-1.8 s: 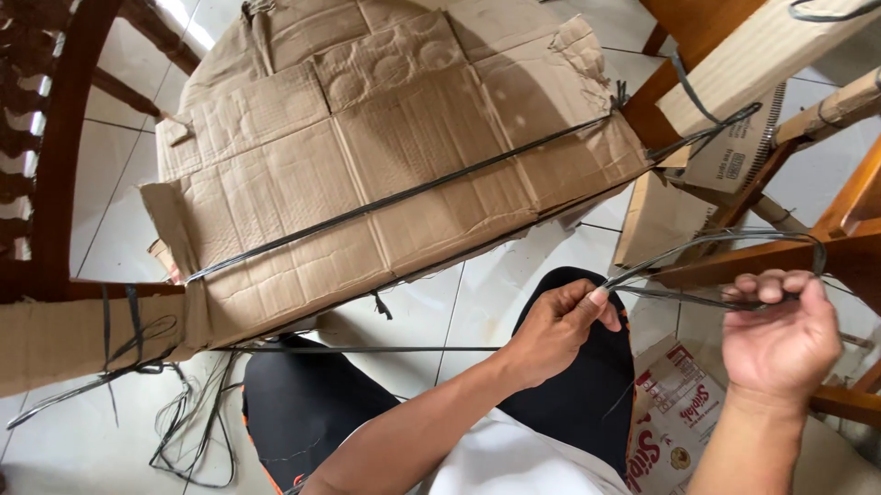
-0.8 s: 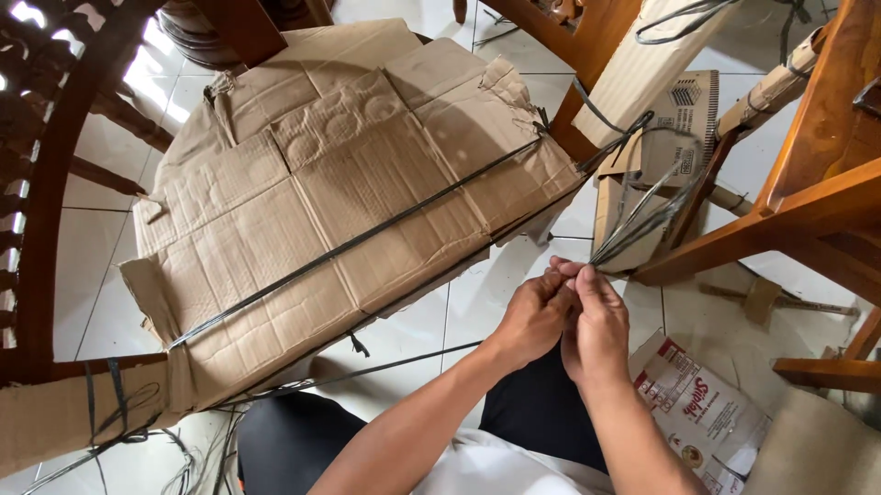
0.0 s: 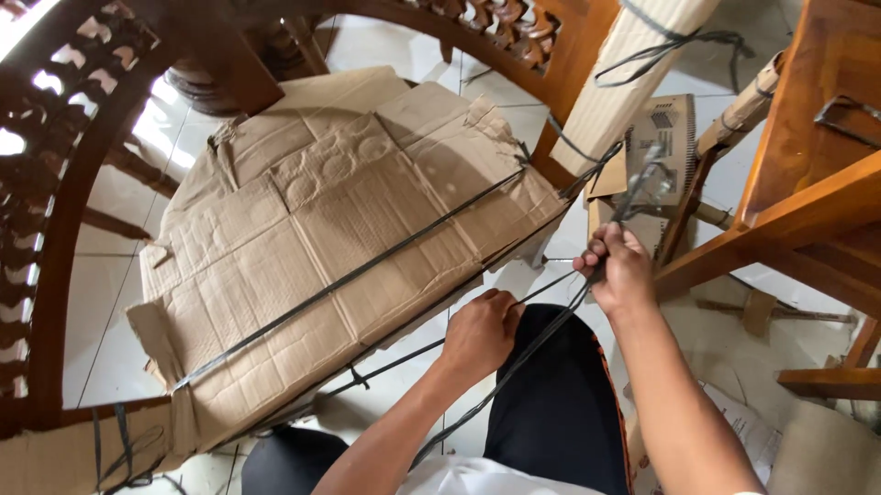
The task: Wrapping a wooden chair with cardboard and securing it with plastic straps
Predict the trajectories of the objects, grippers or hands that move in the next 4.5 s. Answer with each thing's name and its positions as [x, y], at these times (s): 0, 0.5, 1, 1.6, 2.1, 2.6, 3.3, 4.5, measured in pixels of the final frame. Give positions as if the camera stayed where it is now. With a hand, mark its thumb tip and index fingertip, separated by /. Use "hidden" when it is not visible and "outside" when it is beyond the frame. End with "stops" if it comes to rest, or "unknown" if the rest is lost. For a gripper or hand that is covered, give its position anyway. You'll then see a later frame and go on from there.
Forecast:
long black plastic strap: [578, 292] [559, 262] [556, 256] [560, 245] [570, 225] [601, 219] stops
left hand: [518, 311]/[513, 315] [478, 269]/[487, 262] [444, 222]/[451, 221] [534, 118]/[501, 102] [518, 98]/[520, 99] [480, 121]/[478, 123] [531, 171]/[535, 155] [508, 141]/[495, 137]
right hand: [620, 222]/[604, 233] [581, 185]/[569, 200] [568, 178]/[566, 193] [575, 183]/[565, 183] [578, 189]/[568, 196] [652, 133]/[643, 123] [657, 107]/[662, 113] [628, 140]/[628, 134]

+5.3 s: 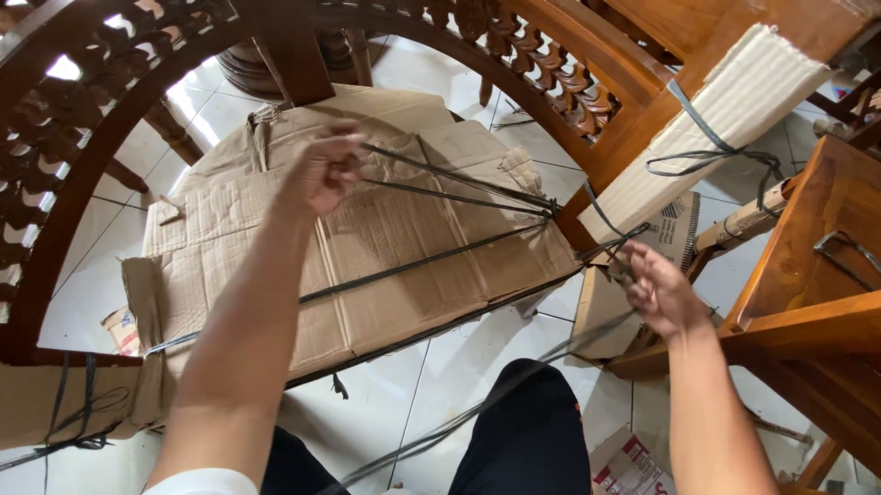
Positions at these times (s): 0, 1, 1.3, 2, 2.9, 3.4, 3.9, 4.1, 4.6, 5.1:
long black plastic strap: [468, 186] [345, 220] [314, 227] [316, 211] [238, 232] [243, 223] [201, 234] [176, 230] [212, 246] [234, 246]
left hand: [360, 135]/[341, 131] [167, 220]/[191, 229] [150, 232]/[175, 238] [155, 237]/[168, 234] [192, 230]/[200, 231] [203, 231]/[216, 241] [184, 225]/[211, 229] [173, 224]/[197, 226] [139, 233]/[173, 233] [151, 236]/[183, 238]
right hand: [627, 256]/[620, 247] [477, 243]/[484, 196] [473, 230]/[469, 218] [226, 187]/[221, 190] [214, 252]/[197, 205] [419, 189]/[420, 189] [209, 255]/[188, 237] [202, 263]/[178, 233] [440, 237]/[440, 218] [412, 192]/[405, 210]

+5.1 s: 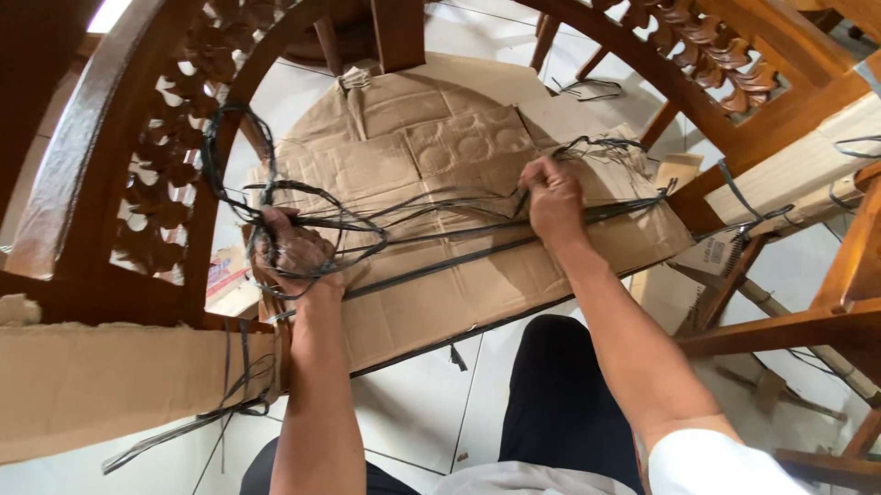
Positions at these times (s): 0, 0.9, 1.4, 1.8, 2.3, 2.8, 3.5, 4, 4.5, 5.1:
long black plastic strap: [351, 223] [354, 215] [388, 202] [481, 152] [518, 149] [465, 122] [401, 137] [430, 144] [451, 141] [429, 139]
left hand: [266, 210]/[296, 213] [285, 212]/[282, 204] [345, 201]/[332, 171] [383, 202]/[356, 152] [342, 192]/[336, 167] [328, 162]/[335, 181] [307, 156]/[322, 164] [307, 136]/[328, 151] [275, 70]/[293, 75] [320, 31]/[325, 28]
right hand: [527, 173]/[521, 190] [518, 116]/[519, 105] [487, 165]/[530, 98] [500, 134]/[495, 144] [395, 202]/[413, 166] [602, 71]/[589, 74] [364, 93]/[352, 90] [360, 114]/[346, 115] [367, 144]/[352, 128] [358, 149]/[347, 142]

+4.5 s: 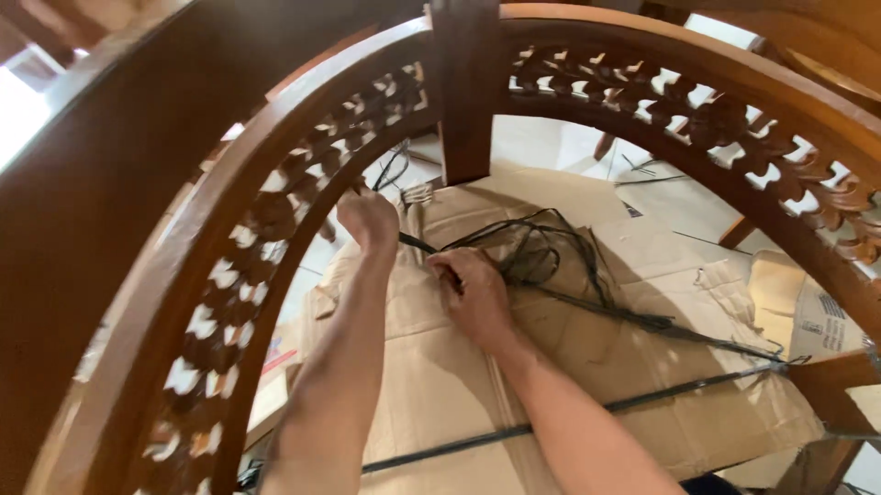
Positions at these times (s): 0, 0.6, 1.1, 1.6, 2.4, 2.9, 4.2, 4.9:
long black plastic strap: [530, 254] [505, 247] [486, 242] [476, 250] [484, 244] [502, 220] [506, 190] [520, 207]
left hand: [358, 188]/[374, 188] [403, 148]/[409, 142] [416, 147]/[425, 144] [423, 167]/[438, 152] [419, 162]/[421, 154] [430, 176]/[434, 169] [370, 260]/[363, 254] [515, 288]/[512, 240]
right hand: [441, 276]/[426, 261] [431, 284]/[421, 273] [522, 169]/[538, 154] [473, 166]/[478, 153] [511, 198]/[509, 204] [524, 210]/[523, 212] [546, 193]/[541, 187] [558, 196]/[550, 184]

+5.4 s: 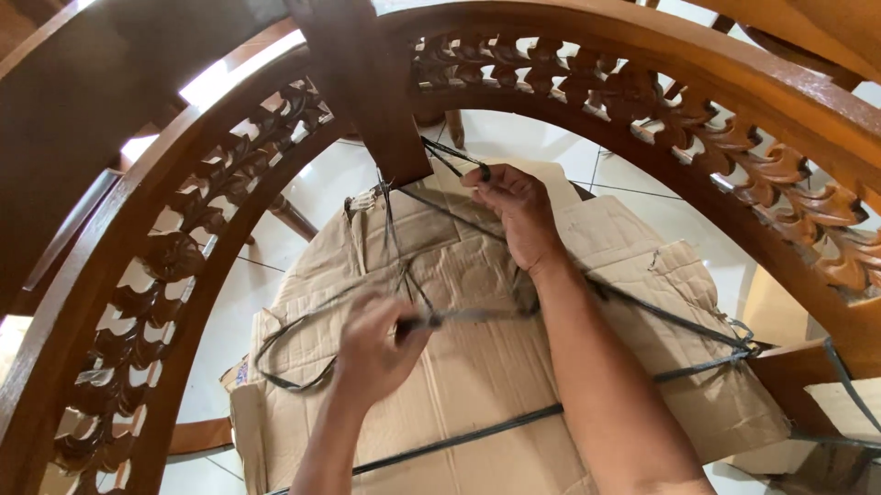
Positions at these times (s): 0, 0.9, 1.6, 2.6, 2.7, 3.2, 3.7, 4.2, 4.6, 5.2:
long black plastic strap: [413, 275] [368, 237] [373, 190] [344, 208] [339, 210] [358, 203] [362, 203] [378, 199] stops
left hand: [434, 320]/[426, 323] [327, 322]/[304, 297] [323, 178]/[335, 185] [413, 200]/[423, 188] [412, 212]/[413, 198] [380, 213]/[368, 213] [387, 196]/[371, 205] [374, 187]/[347, 162] [370, 183]/[376, 166] [374, 174]/[380, 176]
right hand: [481, 189]/[470, 180] [482, 170]/[469, 169] [468, 174]/[463, 175] [465, 167]/[466, 164] [463, 166]/[464, 161] [448, 180]/[447, 176] [450, 175]/[446, 181] [467, 167]/[457, 167] stops

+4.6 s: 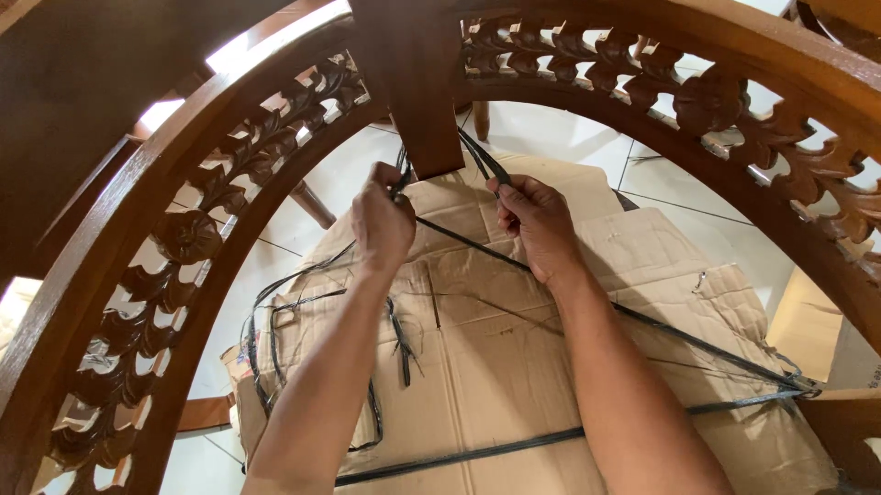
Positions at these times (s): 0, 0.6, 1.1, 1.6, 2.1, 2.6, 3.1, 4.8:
long black plastic strap: [410, 213] [411, 211] [409, 200] [412, 229] [425, 210] [441, 196] [489, 186] [456, 381]
left hand: [402, 196]/[409, 178] [408, 187]/[413, 189] [396, 186]/[372, 137] [390, 206]/[384, 165] [404, 196]/[386, 190] [508, 220]/[512, 205] [599, 239]/[611, 244] outside/[403, 469]
right hand: [501, 188]/[492, 186] [503, 189]/[491, 188] [486, 199]/[476, 195] [509, 177]/[507, 184] [551, 168]/[542, 180] [588, 162]/[536, 147] [558, 257]/[508, 199] [542, 318]/[539, 326]

